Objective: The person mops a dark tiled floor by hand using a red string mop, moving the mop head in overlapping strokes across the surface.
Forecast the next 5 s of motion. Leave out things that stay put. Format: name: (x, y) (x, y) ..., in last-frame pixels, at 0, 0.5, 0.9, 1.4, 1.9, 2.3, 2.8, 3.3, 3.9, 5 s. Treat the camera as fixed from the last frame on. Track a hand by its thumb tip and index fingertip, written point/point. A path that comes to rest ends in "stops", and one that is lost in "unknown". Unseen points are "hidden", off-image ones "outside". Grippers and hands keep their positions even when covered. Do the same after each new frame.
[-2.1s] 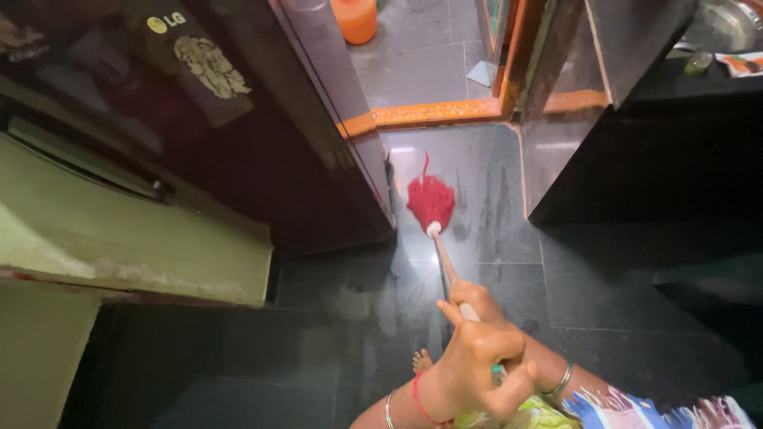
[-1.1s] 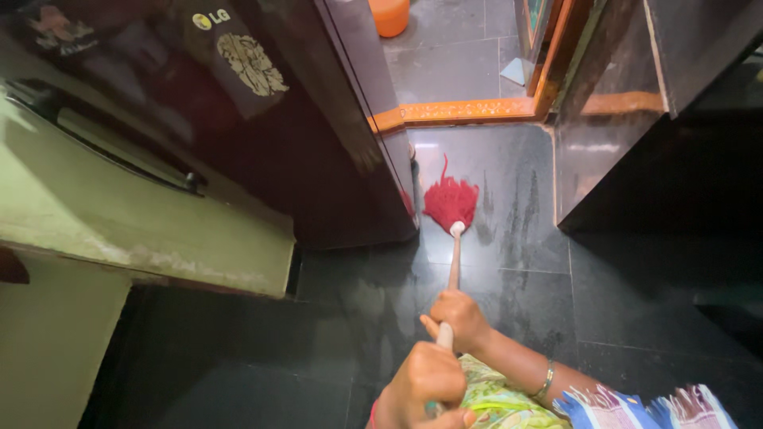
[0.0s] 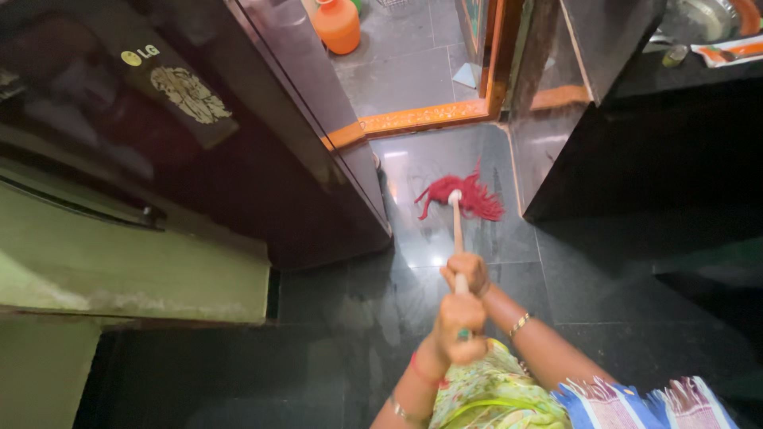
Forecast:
red string mop with long handle: (458, 226) (487, 251) (493, 205) (505, 254) (526, 224) (531, 339) (650, 371) (570, 354) (312, 359) outside
left hand: (485, 345)/(469, 336) (482, 412)/(469, 398) (479, 318)/(471, 313) (508, 422)/(482, 401) (517, 333)/(508, 331) outside outside outside outside outside
right hand: (441, 271)/(458, 274) (456, 311)/(473, 315) (461, 255)/(472, 257) (466, 310)/(483, 315) (483, 269)/(494, 269) (438, 387)/(445, 380) (535, 383)/(546, 383) (503, 367)/(514, 370) (303, 407)/(314, 393) outside

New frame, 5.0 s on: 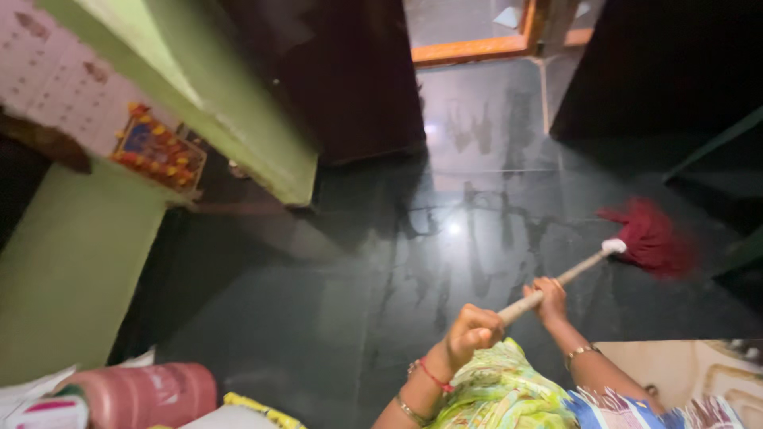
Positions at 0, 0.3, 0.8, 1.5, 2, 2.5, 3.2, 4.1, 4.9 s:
red string mop with long handle: (582, 267) (446, 257) (332, 306) (522, 381) (378, 386) outside outside outside outside
left hand: (486, 333)/(487, 344) (343, 391)/(356, 382) outside outside outside outside outside outside outside
right hand: (520, 283)/(532, 290) (420, 288)/(431, 292) (333, 351)/(337, 343) (483, 381)/(495, 384) (374, 385)/(388, 384) outside outside outside outside

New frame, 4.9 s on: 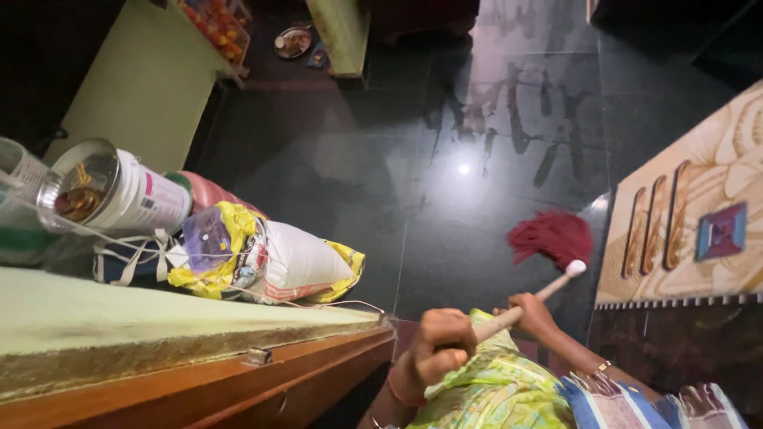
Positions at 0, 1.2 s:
red string mop with long handle: (553, 287) (461, 217)
left hand: (462, 359)/(462, 352) (462, 342)/(446, 330)
right hand: (497, 312)/(510, 317) (436, 257)/(442, 255)

